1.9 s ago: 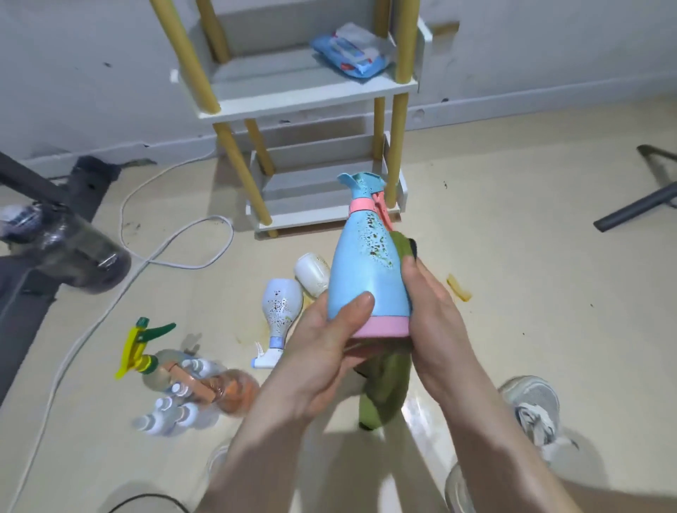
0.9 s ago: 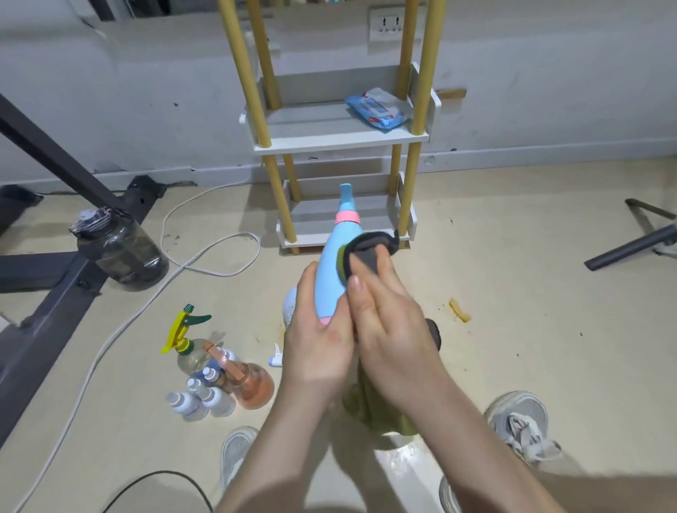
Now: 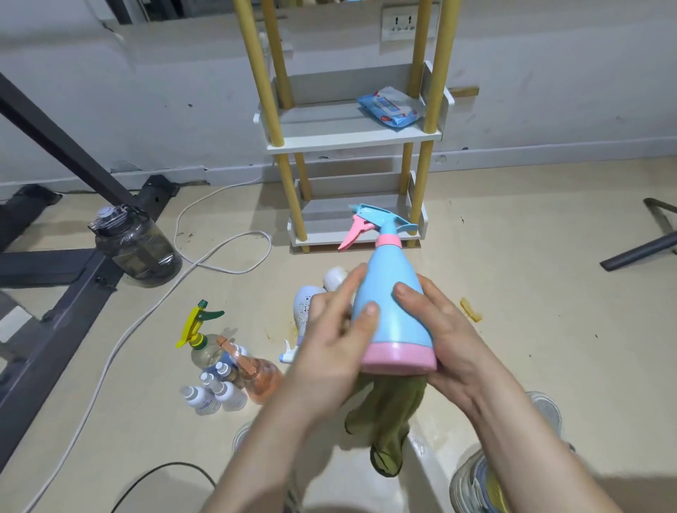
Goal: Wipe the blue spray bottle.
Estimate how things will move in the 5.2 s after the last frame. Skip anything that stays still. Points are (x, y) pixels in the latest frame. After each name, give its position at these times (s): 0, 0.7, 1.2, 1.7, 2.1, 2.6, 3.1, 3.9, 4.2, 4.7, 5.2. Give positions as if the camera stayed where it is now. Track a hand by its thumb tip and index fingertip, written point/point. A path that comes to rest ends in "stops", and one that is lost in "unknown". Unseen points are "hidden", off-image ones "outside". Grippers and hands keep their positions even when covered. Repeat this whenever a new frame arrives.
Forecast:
blue and pink spray bottle: (392, 296) (399, 305) (360, 316) (359, 309) (357, 305) (370, 324) (388, 298) (336, 275) (348, 299) (342, 294) (362, 310)
green and gray cloth: (389, 407) (365, 355) (376, 418) (383, 314) (343, 406) (397, 422) (416, 403) (380, 299) (383, 402) (389, 381) (394, 409)
left hand: (385, 300)/(375, 264) (343, 327)/(360, 297) (317, 272)/(347, 294) (353, 284)/(353, 275) (344, 280)/(337, 270) (362, 288)/(366, 272) (423, 361)/(370, 283) (356, 301)/(326, 259) (372, 320)/(342, 275) (338, 306)/(316, 278) (375, 331)/(343, 279)
right hand: (382, 285)/(376, 275) (401, 305)/(387, 271) (353, 328)/(367, 262) (371, 313)/(370, 271) (346, 325)/(366, 270) (354, 310)/(378, 264) (379, 292)/(396, 265) (351, 310)/(349, 272) (367, 287)/(351, 270) (367, 291)/(362, 301) (389, 265)/(379, 258)

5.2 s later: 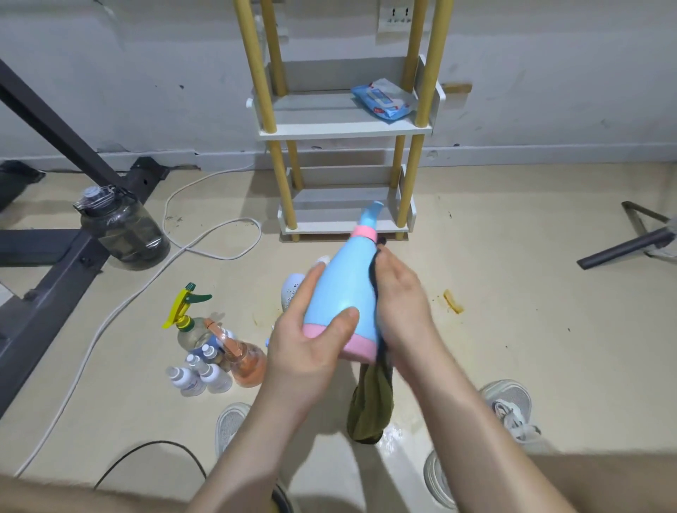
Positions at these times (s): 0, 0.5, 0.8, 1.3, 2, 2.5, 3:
blue and pink spray bottle: (345, 291) (340, 289) (328, 283) (340, 296) (328, 279) (375, 319) (437, 270)
green and gray cloth: (372, 386) (367, 396) (361, 398) (358, 407) (362, 401) (363, 408) (380, 360)
left hand: (356, 310)/(329, 262) (358, 304)/(331, 264) (347, 297)/(325, 259) (342, 304)/(324, 271) (331, 285)/(312, 260) (347, 315)/(335, 255) (352, 312)/(366, 326)
right hand: (373, 250)/(365, 244) (377, 274)/(351, 264) (349, 259)/(343, 234) (357, 255)/(348, 241) (353, 283)/(350, 249) (364, 275)/(363, 276) (441, 231)/(446, 236)

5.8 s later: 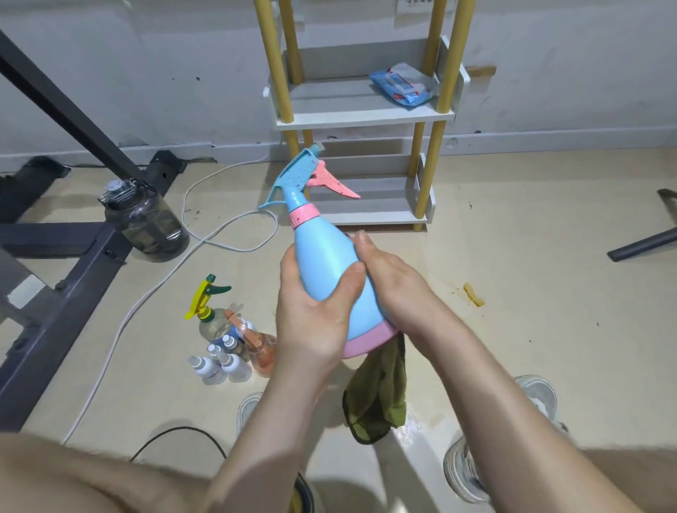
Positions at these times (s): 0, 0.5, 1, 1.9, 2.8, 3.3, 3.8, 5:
blue and pink spray bottle: hidden (392, 232) (395, 300) (377, 327) (376, 314) (355, 346) (360, 347) (348, 280)
green and gray cloth: (377, 386) (383, 372) (358, 382) (343, 305) (320, 334) (304, 340) (309, 322) (311, 323)
right hand: (347, 235)/(324, 248) (410, 255)/(374, 226) (366, 302)/(375, 270) (346, 340)/(350, 308) (364, 344)/(361, 303) (354, 366)/(337, 344) (356, 377)/(345, 344) (345, 336)/(370, 257)

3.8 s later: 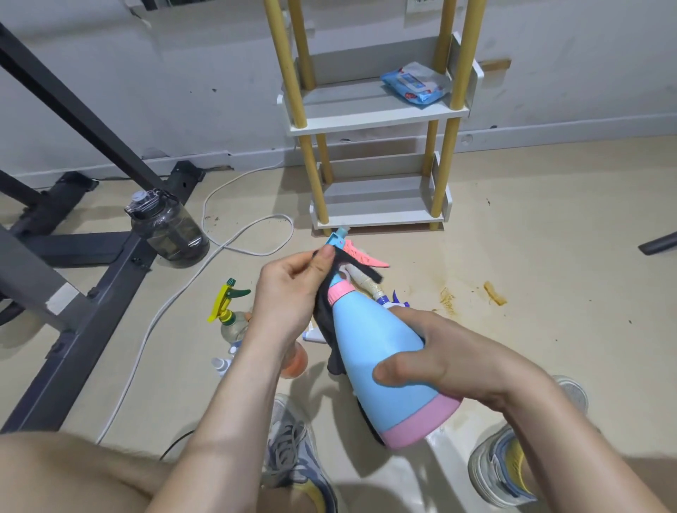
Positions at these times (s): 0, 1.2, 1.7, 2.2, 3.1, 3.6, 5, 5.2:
blue and pink spray bottle: (379, 347) (365, 281) (382, 334) (433, 341) (441, 364) (452, 327) (401, 360) (405, 362)
green and gray cloth: (328, 323) (329, 323) (336, 351) (349, 347) (364, 368) (339, 349) (351, 313) (377, 284)
left hand: (328, 246)/(341, 268) (263, 230)/(299, 216) (332, 262)/(338, 250) (310, 243)/(327, 259) (378, 236)/(353, 279) (288, 238)/(309, 285) (372, 221)/(380, 215) (393, 245)/(400, 235)
right hand: (376, 376)/(363, 344) (364, 336)/(387, 257) (332, 296)/(347, 274) (395, 274)/(402, 282) (374, 303)/(387, 313) (418, 251)/(424, 264) (381, 263)/(384, 297) (402, 261)/(383, 283)

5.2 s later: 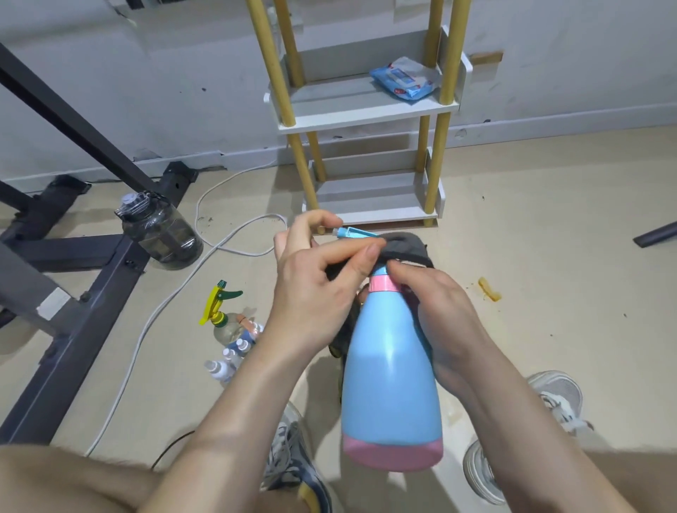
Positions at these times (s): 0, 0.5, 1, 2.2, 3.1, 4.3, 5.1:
blue and pink spray bottle: (389, 365) (425, 362) (483, 374) (404, 381) (415, 350) (370, 329) (388, 275)
green and gray cloth: (360, 286) (367, 308) (306, 317) (347, 333) (292, 281) (363, 273) (332, 287)
left hand: (375, 245)/(383, 236) (363, 307)/(358, 282) (269, 216)/(277, 239) (384, 249)/(351, 274) (237, 187)/(260, 211) (369, 259)/(370, 267) (380, 280)/(391, 307)
right hand: (385, 262)/(366, 285) (411, 237)/(390, 301) (431, 285)/(446, 319) (357, 357)/(351, 329) (375, 320)/(384, 307) (336, 345)/(367, 264) (382, 317)/(403, 251)

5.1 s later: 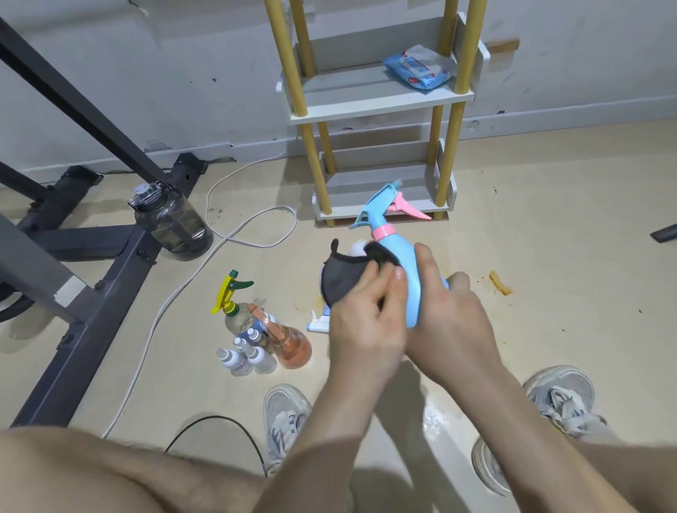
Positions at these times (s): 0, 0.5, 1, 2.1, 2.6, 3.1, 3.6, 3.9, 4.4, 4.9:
blue and pink spray bottle: (402, 264) (372, 303) (369, 315) (411, 262) (401, 265) (419, 243) (336, 250) (291, 254) (356, 278) (402, 283)
green and gray cloth: (347, 275) (348, 272) (357, 260) (380, 303) (342, 278) (385, 336) (410, 351) (346, 282) (414, 333) (424, 397)
left hand: (396, 268)/(406, 295) (367, 252)/(363, 268) (354, 240)/(364, 255) (406, 314)/(376, 276) (324, 261)/(356, 260) (364, 278)/(374, 284) (362, 252)/(342, 249) (324, 253)/(337, 252) (384, 288)/(365, 259) (411, 279)/(403, 255)
right hand: (396, 307)/(417, 240) (364, 363)/(388, 282) (374, 359)/(358, 304) (413, 264)/(396, 265) (367, 300)/(397, 259) (385, 285)/(423, 234) (394, 334)/(390, 238) (361, 267)/(344, 234) (407, 234)/(405, 219) (408, 243)/(383, 269)

